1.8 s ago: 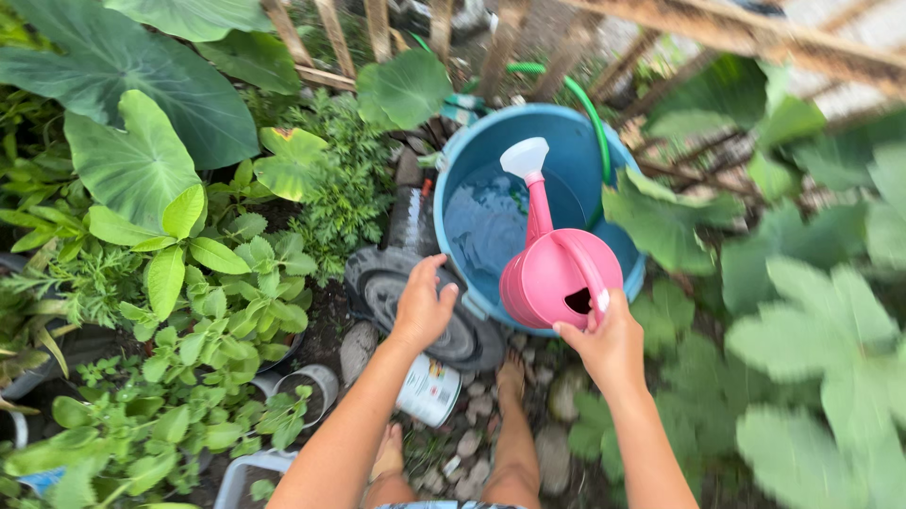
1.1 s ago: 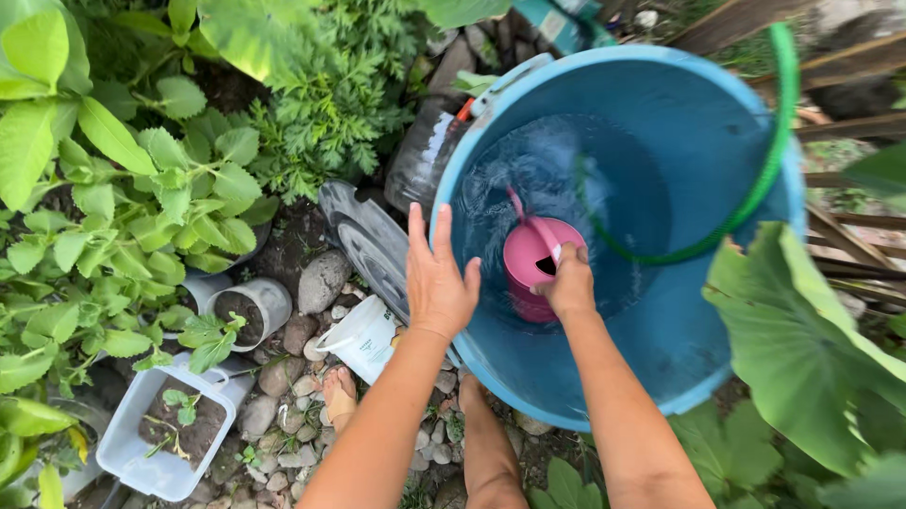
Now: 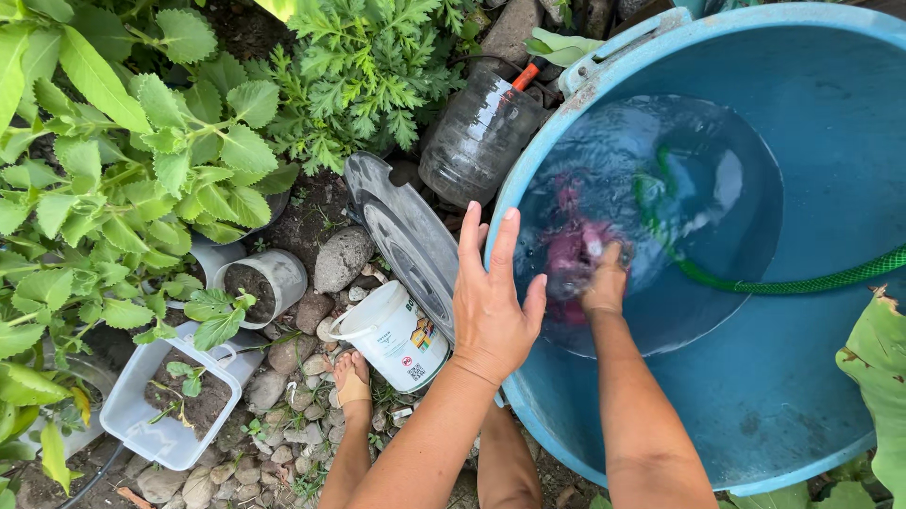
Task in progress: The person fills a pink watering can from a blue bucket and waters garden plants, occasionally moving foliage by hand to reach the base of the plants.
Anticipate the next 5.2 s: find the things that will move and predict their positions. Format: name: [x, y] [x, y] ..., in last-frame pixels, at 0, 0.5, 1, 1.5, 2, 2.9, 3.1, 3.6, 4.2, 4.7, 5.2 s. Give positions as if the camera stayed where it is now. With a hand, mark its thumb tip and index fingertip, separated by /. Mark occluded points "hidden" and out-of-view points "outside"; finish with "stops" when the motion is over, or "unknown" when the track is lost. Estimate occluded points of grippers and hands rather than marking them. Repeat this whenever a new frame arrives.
pink watering can: [578, 257] [587, 260] [599, 263] [578, 263] [573, 256] [577, 258] [579, 251] [578, 235] [563, 220] stops
right hand: [611, 245]/[592, 252] [586, 287]/[615, 267] [595, 300]/[643, 273] [579, 293]/[614, 270] [561, 282]/[610, 266] [565, 278]/[617, 275] [569, 279]/[621, 263] [574, 265]/[615, 239] [561, 257]/[570, 252] [559, 244]/[560, 245] [554, 247]/[560, 245]

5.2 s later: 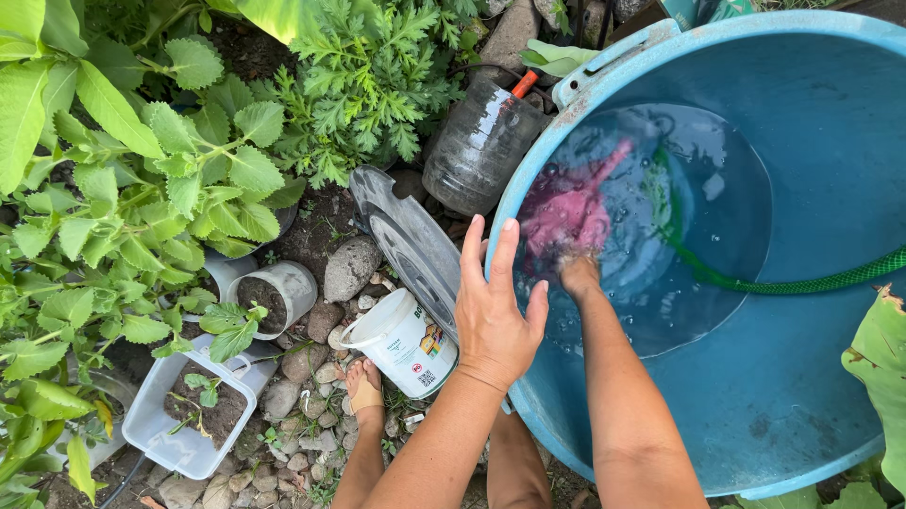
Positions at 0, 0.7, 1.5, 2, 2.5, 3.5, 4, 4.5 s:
pink watering can: [566, 219] [585, 244] outside outside outside outside outside outside
left hand: [543, 285]/[507, 219] [540, 306]/[512, 224] outside outside outside outside outside outside
right hand: [560, 250]/[566, 248] [604, 257]/[583, 263] unknown

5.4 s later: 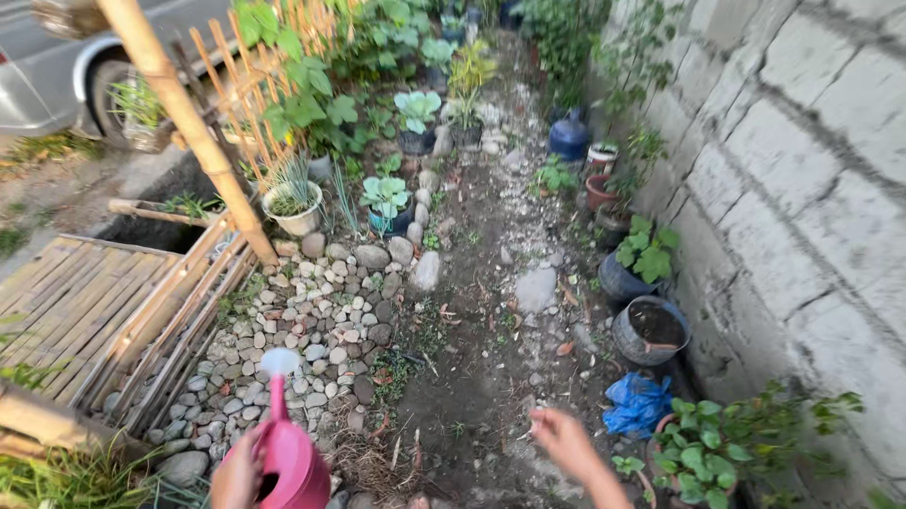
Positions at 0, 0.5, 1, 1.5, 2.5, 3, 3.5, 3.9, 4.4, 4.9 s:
pink watering can: [280, 469] [357, 277] [400, 157] [440, 75] [445, 46] [399, 122] [268, 142] [161, 160] [41, 144] outside
left hand: [264, 457]/[273, 423] [332, 246]/[338, 258] [382, 133]/[387, 143] [432, 58]/[434, 67] [439, 42]/[445, 56] [400, 102]/[398, 118] [291, 166]/[283, 176] [178, 189]/[179, 198] [38, 175]/[46, 186] outside
right hand: [534, 420]/[532, 409] [564, 277]/[563, 271] [536, 139]/[533, 137] [494, 74]/[490, 75] [447, 38]/[437, 27] [387, 129]/[374, 117] [235, 126]/[221, 107] [130, 146]/[107, 125] [9, 125]/outside outside

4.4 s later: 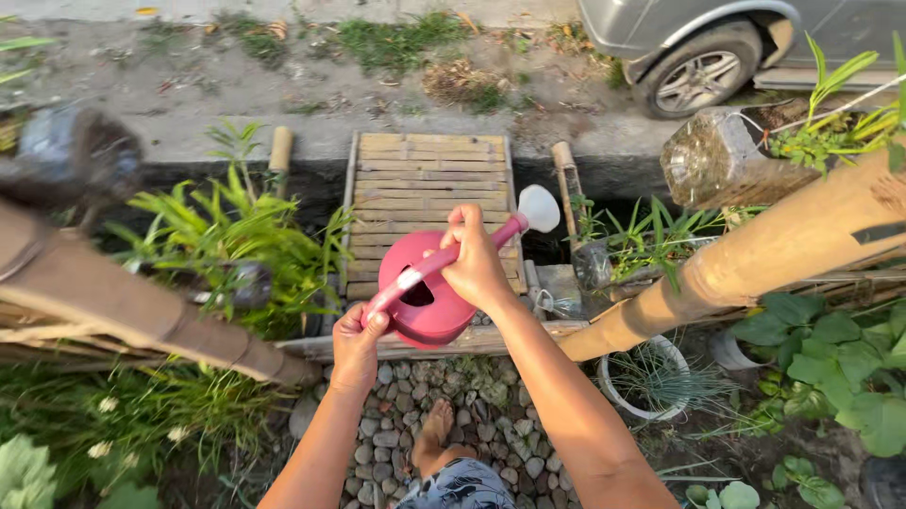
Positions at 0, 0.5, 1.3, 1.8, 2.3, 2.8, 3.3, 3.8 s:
pink watering can: [426, 288] [501, 148] [530, 60] [540, 59] [554, 44] [554, 21] outside outside
left hand: [382, 313]/[383, 315] [456, 152]/[459, 164] [524, 60]/[511, 68] [556, 43]/[538, 49] [563, 31]/[547, 35] [565, 15]/[552, 19] outside outside
right hand: [424, 253]/[453, 223] [512, 106]/[548, 83] [544, 74]/[572, 55] [585, 176]/[606, 179] [605, 158]/[623, 167] outside outside outside

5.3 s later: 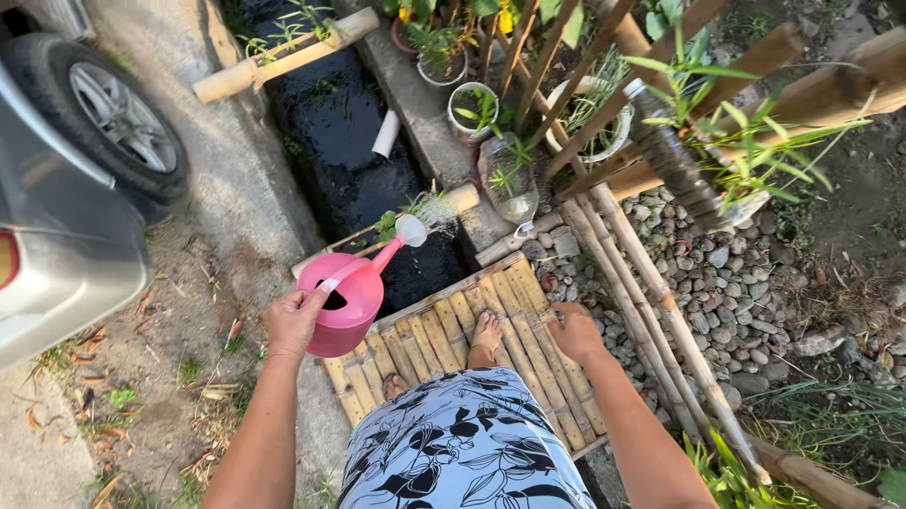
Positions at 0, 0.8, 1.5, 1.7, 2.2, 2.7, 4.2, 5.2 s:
pink watering can: [337, 301] [443, 233] [439, 203] [435, 187] [424, 181] [418, 179] [410, 28] outside
left hand: [324, 287]/[318, 309] [431, 202]/[430, 218] [446, 160]/[437, 176] [442, 145]/[434, 163] [438, 143]/[428, 159] [432, 140]/[420, 157] outside outside
right hand: [551, 322]/[557, 306] [575, 293]/[577, 279] [592, 314]/[598, 301] [580, 306]/[587, 294] [568, 296]/[578, 285] [553, 262]/[561, 249] [535, 149]/[531, 138] [530, 162]/[525, 154]

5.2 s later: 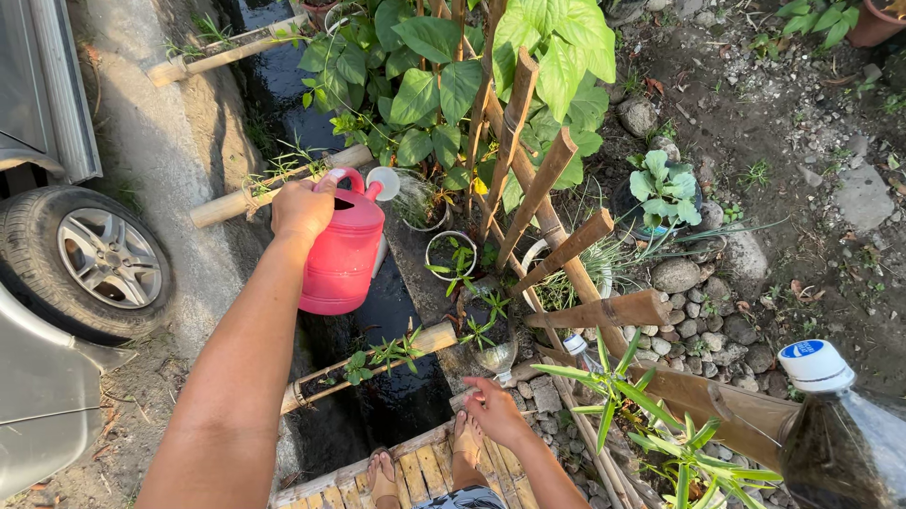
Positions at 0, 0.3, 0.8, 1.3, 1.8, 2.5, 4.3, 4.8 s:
pink watering can: [340, 250] [345, 257] [314, 359] outside outside outside hidden hidden
left hand: [336, 177]/[325, 194] [329, 191]/[323, 209] [293, 323]/[301, 337] outside outside outside unknown
right hand: [467, 399]/[467, 380] [467, 401]/[468, 381] [421, 432]/[429, 405] outside/[423, 459] outside outside outside outside

